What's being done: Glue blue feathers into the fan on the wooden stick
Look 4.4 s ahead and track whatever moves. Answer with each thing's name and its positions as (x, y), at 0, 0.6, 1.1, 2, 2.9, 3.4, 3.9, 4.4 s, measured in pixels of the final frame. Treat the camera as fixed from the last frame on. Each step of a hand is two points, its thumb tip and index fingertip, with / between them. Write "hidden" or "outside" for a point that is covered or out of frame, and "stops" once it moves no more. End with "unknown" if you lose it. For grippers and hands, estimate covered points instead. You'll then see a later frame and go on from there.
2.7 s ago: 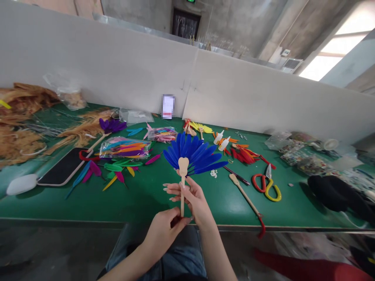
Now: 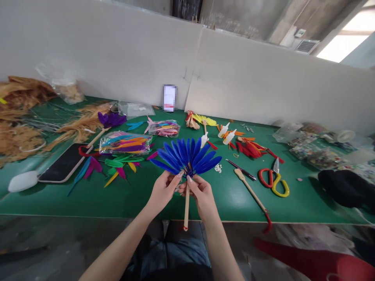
blue feather fan with wooden handle: (188, 165) (189, 166) (189, 166) (187, 169) (186, 165) (171, 166) (176, 171) (171, 171)
left hand: (183, 174)/(180, 177) (185, 175)/(182, 176) (184, 176)/(182, 176) (181, 177)/(180, 181) (187, 202)/(182, 210) (175, 199)/(169, 210) (176, 203)/(176, 211) (123, 188)/(121, 175)
right hand: (187, 178)/(185, 179) (188, 179)/(185, 181) (195, 175)/(185, 184) (185, 178)/(186, 186) (184, 172)/(183, 181) (184, 191)/(178, 189) (188, 199)/(183, 201) (191, 205)/(187, 212)

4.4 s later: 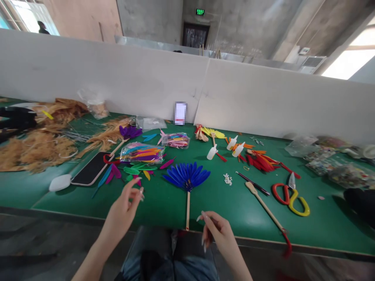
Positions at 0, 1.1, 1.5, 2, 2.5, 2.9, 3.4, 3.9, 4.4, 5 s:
clear bag of multicolored feathers: (142, 153) (142, 153) (142, 153) (142, 153) (142, 153) (142, 153) (142, 153) (147, 153) (151, 139) (166, 154)
left hand: (141, 192)/(140, 180) (169, 180)/(181, 197) (184, 201)/(188, 207) (181, 202)/(184, 195) (171, 190)/(171, 194) (121, 170)/(118, 189) (104, 193)/(109, 195) (136, 151)/(132, 145) (146, 125)/(142, 115) (152, 124)/(155, 119)
right hand: (204, 213)/(199, 220) (163, 236)/(165, 226) (164, 237)/(167, 224) (178, 211)/(173, 211) (172, 211)/(165, 215) (173, 208)/(166, 204) (168, 202)/(164, 202) (176, 205)/(172, 205) (169, 174)/(174, 152) (172, 166)/(172, 174)

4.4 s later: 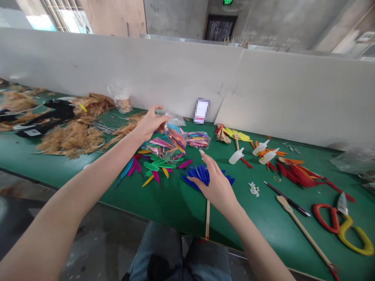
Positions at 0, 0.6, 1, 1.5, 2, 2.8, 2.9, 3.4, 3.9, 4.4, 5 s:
clear bag of multicolored feathers: (174, 135) (192, 153) (200, 182) (205, 195) (207, 189) (207, 188) (207, 187) (212, 191) (217, 189) (215, 191) (178, 146)
single blue feather: hidden hidden hidden hidden hidden hidden hidden hidden hidden (197, 154) (183, 168)
left hand: (170, 120)/(166, 110) (181, 120)/(184, 114) (193, 149)/(192, 158) (197, 179)/(202, 176) (209, 166)/(206, 163) (206, 172)/(203, 164) (204, 170)/(203, 162) (209, 171)/(207, 165) (211, 172)/(213, 161) (193, 130)/(196, 127) (154, 139)/(149, 132)
right hand: (192, 175)/(199, 152) (196, 167)/(195, 175) (214, 185)/(211, 197) (222, 182)/(221, 197) (205, 198)/(209, 180) (206, 201)/(215, 174) (208, 196)/(216, 173) (207, 209)/(219, 173) (216, 200)/(224, 177) (213, 204)/(223, 183) (191, 149)/(201, 135)

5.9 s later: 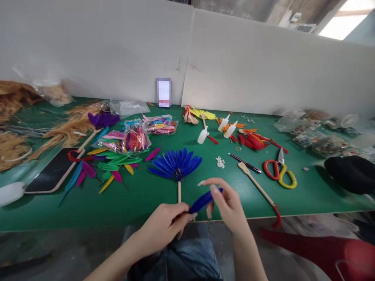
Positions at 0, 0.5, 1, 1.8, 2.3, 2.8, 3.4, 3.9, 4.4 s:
blue feather fan with wooden handle: (178, 169) (178, 169) (178, 169) (178, 169) (178, 169) (178, 169) (180, 173) (234, 151) (252, 152)
single blue feather: (203, 201) (162, 183) (154, 186) (142, 184) (173, 209) (140, 192) (122, 189) (114, 186) hidden
white glue bottle: (203, 136) (203, 135) (213, 138) (224, 168) (186, 197) (151, 193) (134, 187) (127, 184) hidden
left hand: (192, 213)/(187, 228) (172, 195)/(168, 197) (168, 194)/(167, 188) (154, 192)/(156, 183) (170, 208)/(176, 197) (145, 197)/(151, 197) (129, 192)/(137, 201) (122, 188)/(125, 207) unknown
right hand: (210, 185)/(203, 186) (197, 140)/(206, 128) (204, 142)/(209, 139) (213, 172)/(218, 171) (177, 205)/(175, 185) (175, 200)/(186, 194) (181, 195)/(183, 203) (226, 197)/(223, 210) (263, 205)/(251, 222)

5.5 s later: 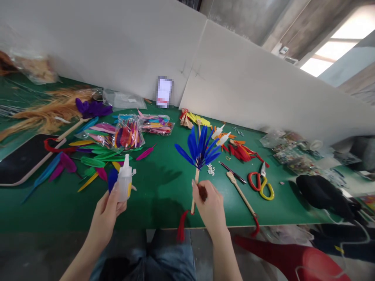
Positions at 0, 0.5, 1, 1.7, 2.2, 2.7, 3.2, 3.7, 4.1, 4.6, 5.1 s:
blue feather fan with wooden handle: (199, 158) (176, 171) (181, 177) stops
single blue feather: hidden (111, 179) (155, 202) (162, 201) (174, 229) (173, 152) (186, 156) (170, 146) (175, 133) (181, 146) (183, 167)
white glue bottle: hidden (123, 180) (171, 201) (179, 195) (179, 217) (206, 172) (191, 163) (181, 148) (185, 137) (195, 154) (192, 167)
right hand: (194, 185)/(198, 197) (174, 191)/(179, 200) (171, 214)/(171, 204) (188, 204)/(189, 189) (185, 222)/(171, 202) (197, 177)/(193, 167) (183, 168)/(184, 168) (178, 155)/(176, 147) (181, 146)/(182, 138) (191, 164)/(191, 153) (189, 174)/(189, 169)

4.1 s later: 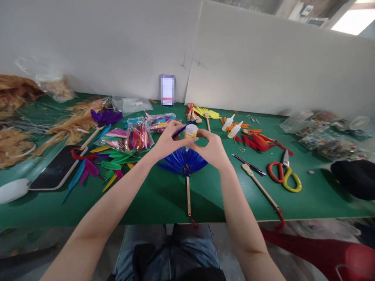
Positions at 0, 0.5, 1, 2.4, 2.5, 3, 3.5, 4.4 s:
single blue feather: (180, 130) (188, 143) (193, 164) (189, 165) (189, 164) (187, 164) (184, 163) (188, 164)
white glue bottle: (191, 133) (202, 149) (201, 162) (200, 162) (199, 161) (198, 161) (196, 162) (200, 163)
left hand: (195, 140)/(190, 131) (206, 156)/(201, 149) (205, 170)/(207, 164) (204, 171)/(203, 163) (203, 171)/(203, 162) (203, 168)/(203, 160) (201, 168)/(201, 160) (203, 171)/(204, 161)
right hand: (188, 142)/(188, 135) (200, 160)/(199, 148) (199, 170)/(199, 165) (196, 170)/(201, 166) (197, 170)/(201, 166) (197, 168)/(201, 165) (195, 168)/(200, 167) (198, 170)/(203, 168)

